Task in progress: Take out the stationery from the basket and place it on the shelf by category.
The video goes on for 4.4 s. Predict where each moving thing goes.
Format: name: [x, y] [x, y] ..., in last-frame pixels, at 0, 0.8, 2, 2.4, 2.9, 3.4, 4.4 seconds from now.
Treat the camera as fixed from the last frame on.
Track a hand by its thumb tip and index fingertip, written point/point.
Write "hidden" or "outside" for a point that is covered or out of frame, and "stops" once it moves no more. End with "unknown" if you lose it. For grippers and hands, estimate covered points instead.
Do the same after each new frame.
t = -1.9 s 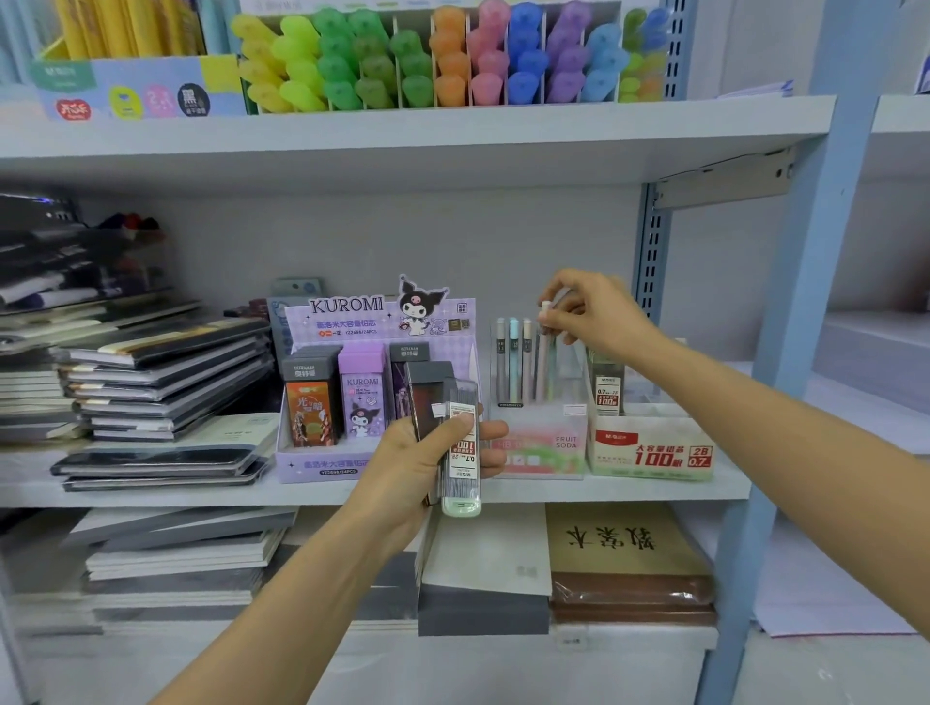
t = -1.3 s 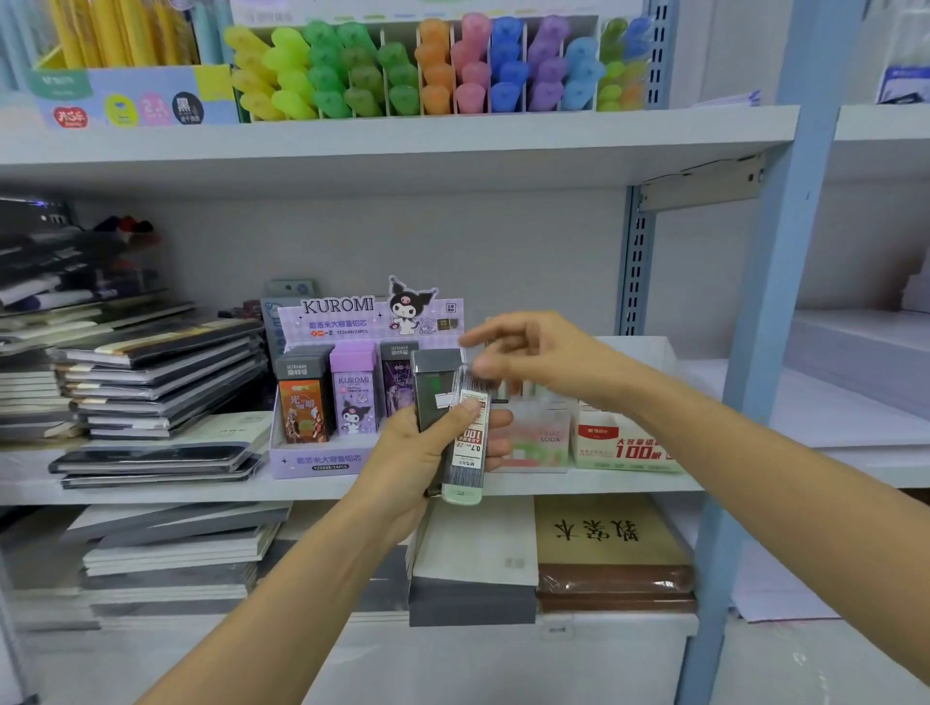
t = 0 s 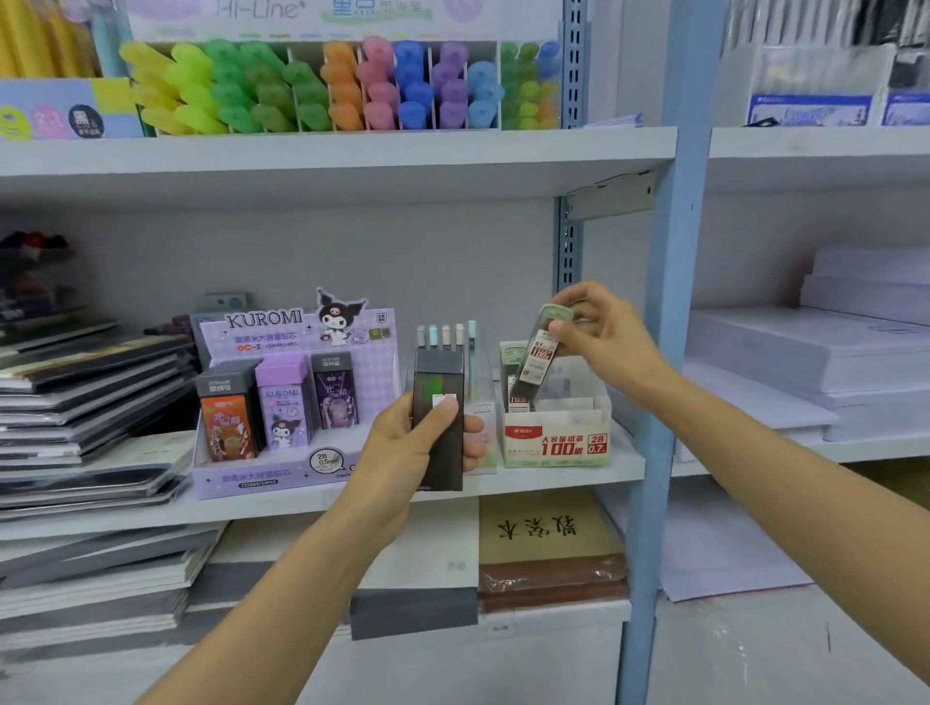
green-capped lead case: [539, 355] [517, 384] stops
black lead box: [439, 419] [453, 431] [370, 357] [340, 387] [337, 395] [334, 388] [334, 388]
left hand: [450, 399]/[460, 405] [479, 436]/[470, 415] [308, 504]/[298, 430] [296, 523]/[302, 448] [302, 526]/[305, 450] [314, 698]/[321, 642] outside
right hand: [551, 326]/[552, 309] [482, 340]/[465, 317] [376, 317]/[377, 313] [330, 355]/[333, 347] [332, 366]/[331, 352] [318, 639]/[308, 648] outside

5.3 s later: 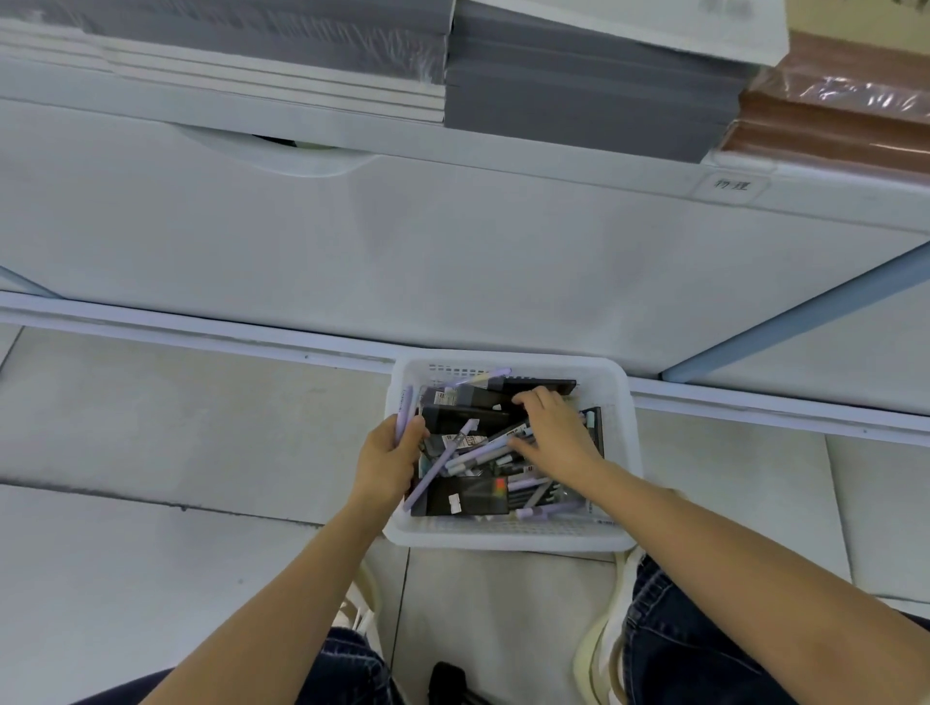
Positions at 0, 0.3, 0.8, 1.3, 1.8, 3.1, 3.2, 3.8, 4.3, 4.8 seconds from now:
blue-lilac slim lead tube: hidden hidden [499, 364] [452, 348] [522, 174] hidden hidden hidden hidden hidden
grey slim lead tube: hidden hidden [483, 364] [415, 330] [344, 27] hidden hidden hidden hidden hidden
green-capped lead case: hidden hidden [495, 395] [437, 389] [413, 228] hidden hidden hidden hidden hidden
blue-lilac slim lead tube: [407, 413] [418, 414] [425, 399] [394, 338] [313, 65] hidden hidden hidden hidden hidden
purple slim lead tube: [401, 417] [408, 419] [411, 399] [386, 334] [275, 35] hidden hidden hidden hidden hidden
left hand: [418, 415]/[426, 441] [423, 414]/[431, 440] [451, 401]/[447, 424] [451, 337]/[456, 350] [441, 66]/[453, 135] unknown
right hand: [505, 435]/[512, 396] [504, 461]/[511, 432] [508, 382]/[518, 406] [458, 366]/[444, 381] [601, 171]/[538, 257] unknown

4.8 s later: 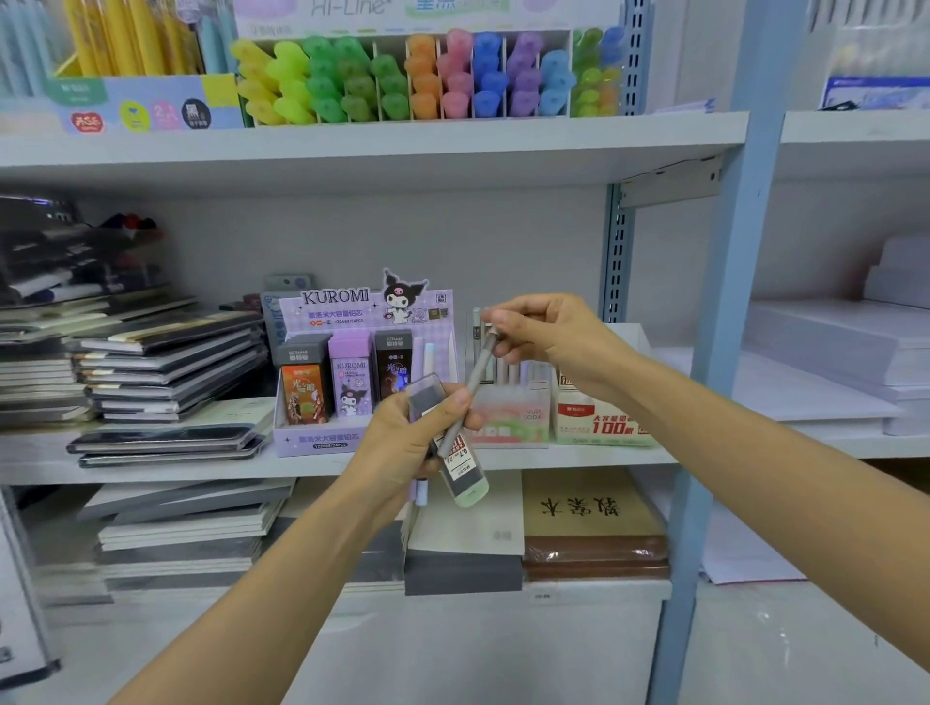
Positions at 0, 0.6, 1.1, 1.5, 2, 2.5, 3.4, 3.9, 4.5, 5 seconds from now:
grey slim lead tube: [471, 384] [494, 336] [487, 345] [477, 353] [477, 340] stops
green-capped lead case: [449, 442] [413, 437] [416, 437] [414, 443] [468, 452] [526, 388] [584, 350] [609, 347] [598, 349] [591, 361]
blue-lilac slim lead tube: [426, 420] [389, 417] [395, 418] [394, 424] [444, 426] [436, 404] [491, 392] [503, 403] [506, 409] [504, 412]
purple slim lead tube: [416, 414] [377, 412] [384, 411] [382, 417] [405, 406] [428, 395] [482, 391] [496, 401] stops
left hand: [469, 390]/[475, 397] [428, 386]/[424, 394] [430, 389]/[431, 401] [432, 396]/[428, 406] [495, 402]/[491, 412] [481, 378]/[479, 390] [499, 366]/[522, 379] [513, 371]/[536, 389] [516, 376]/[539, 396] [516, 379]/[541, 394]
right hand: [494, 323]/[484, 321] [514, 281]/[510, 280] [487, 300]/[490, 299] [470, 319]/[477, 318] [446, 382]/[453, 389] [553, 361]/[552, 370] [590, 335]/[594, 323] [615, 330]/[614, 309] [605, 327]/[598, 312] [557, 298]/[548, 292]

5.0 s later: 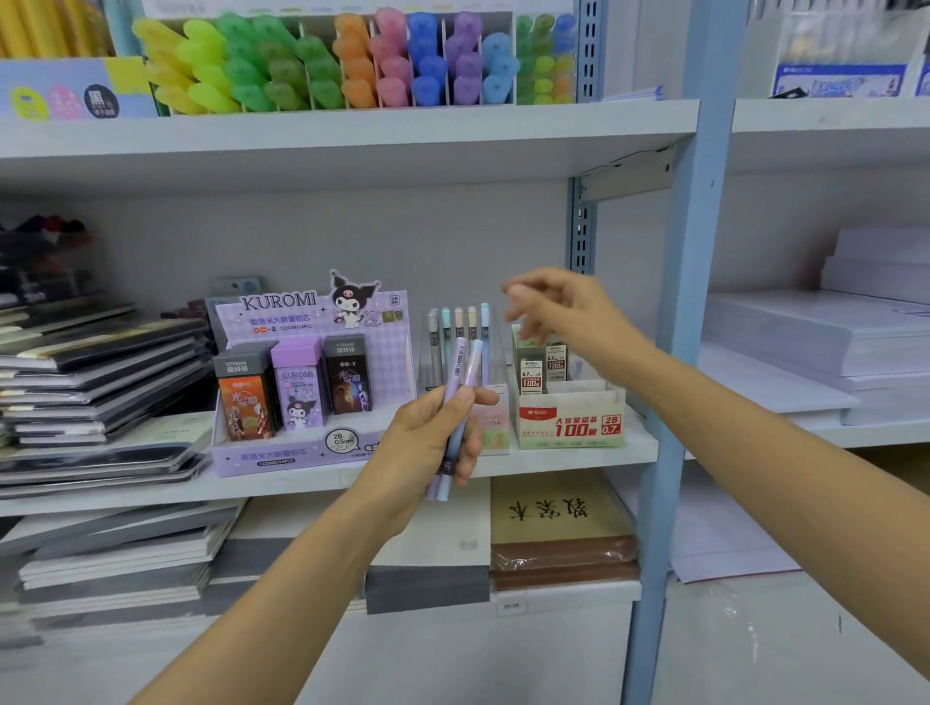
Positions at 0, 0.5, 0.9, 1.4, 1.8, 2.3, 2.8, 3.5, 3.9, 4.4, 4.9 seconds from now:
blue-lilac slim lead tube: [461, 419] [404, 380] [447, 446] [469, 323] [462, 343] [452, 350] hidden hidden [449, 350] stops
purple slim lead tube: [448, 414] [313, 419] [342, 395] [353, 380] [359, 384] [360, 387] [373, 388] [430, 397] [477, 324] [461, 344] [458, 361]
left hand: [469, 385]/[497, 400] [367, 392]/[370, 397] [399, 406]/[398, 413] [357, 382]/[385, 380] [362, 390]/[384, 390] [365, 395]/[386, 394] [377, 403]/[388, 401] [423, 373]/[426, 361] [441, 445]/[439, 376] [436, 451]/[440, 378] [411, 477]/[421, 428]
right hand: [511, 297]/[503, 291] [470, 364]/[466, 358] [373, 382]/[358, 378] [482, 257]/[486, 258] [462, 296]/[466, 298] [448, 316]/[449, 311] [392, 338]/[383, 333] [407, 333]/[397, 331] [497, 273]/[495, 272] [464, 304]/[464, 303] [441, 313]/[432, 312]

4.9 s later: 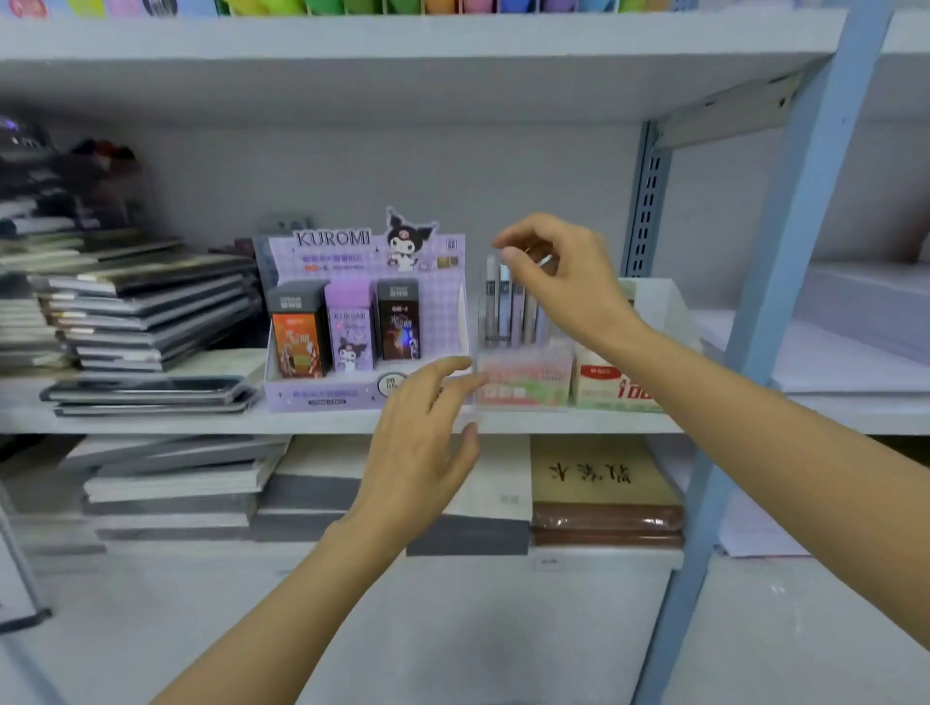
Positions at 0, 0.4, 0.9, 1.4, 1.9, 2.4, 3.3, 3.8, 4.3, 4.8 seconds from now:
white-capped grey slim lead tube: hidden hidden hidden hidden outside outside [454, 579] [498, 456] [562, 264] [546, 291]
green-capped lead case: hidden hidden hidden hidden outside outside [434, 662] [447, 558] [441, 411] [443, 406]
green-capped lead case: hidden hidden hidden hidden hidden hidden [405, 647] [418, 543] [412, 391] [417, 384]
bunch of green-capped lead cases: hidden hidden hidden hidden hidden hidden outside [439, 624] [435, 535] [431, 456]
left hand: [466, 423]/[479, 373] outside/[412, 704] outside outside outside outside [460, 622]/[459, 622] [485, 518]/[480, 528] [477, 365]/[468, 378] [482, 360]/[467, 376]
right hand: [510, 251]/[498, 249] [421, 652]/[424, 660] outside outside outside outside [456, 591]/[449, 597] [515, 407]/[498, 401] [591, 216]/[584, 211] [556, 247]/[548, 246]

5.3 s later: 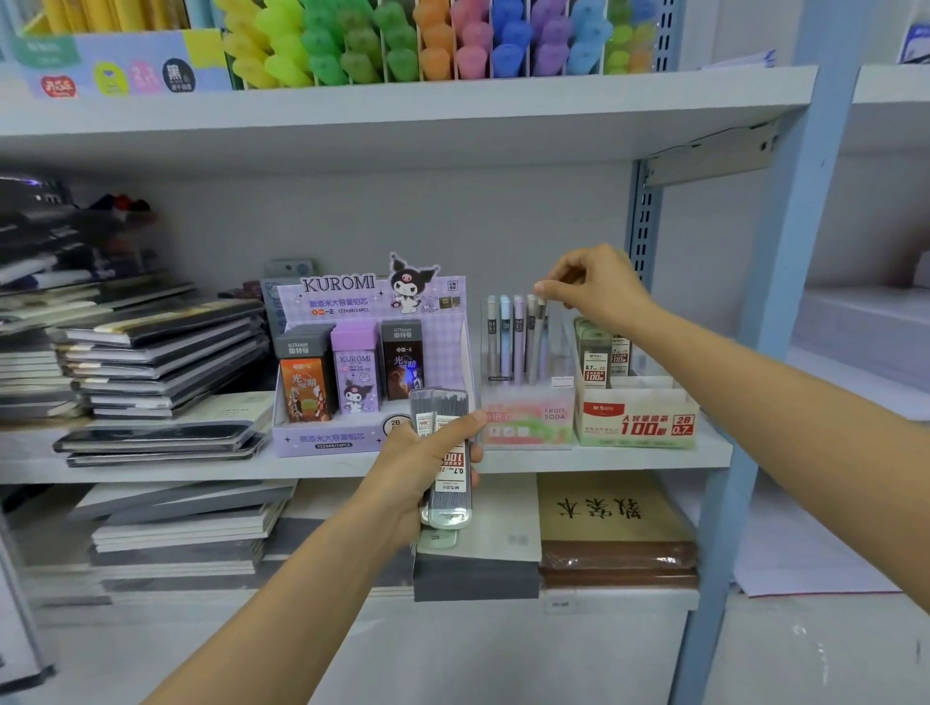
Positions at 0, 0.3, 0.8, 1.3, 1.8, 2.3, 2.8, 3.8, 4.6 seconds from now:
green-capped lead case: [450, 459] [456, 459] [503, 472] [553, 466] [571, 433] [567, 416] [646, 429] [638, 315] [637, 303]
green-capped lead case: [426, 436] [430, 435] [484, 443] [531, 473] [566, 415] [570, 401] [656, 439] [640, 336] [649, 351]
bunch of green-capped lead cases: [440, 509] [446, 508] [474, 513] [505, 518] [498, 479] [501, 452] [546, 460] [535, 450] [534, 452]
left hand: [490, 416]/[477, 431] [495, 415]/[483, 429] [548, 435]/[537, 439] [552, 442]/[565, 443] [555, 425]/[542, 421] [542, 406]/[529, 401] [585, 402]/[580, 407] [549, 410]/[561, 409] [548, 412]/[564, 410]
right hand: [533, 287]/[542, 291] [526, 303]/[546, 309] [485, 406]/[492, 392] [547, 402]/[529, 402] [602, 393]/[579, 395] [610, 411]/[585, 409] [614, 387]/[587, 334] [634, 281]/[630, 270] [647, 268]/[641, 257]

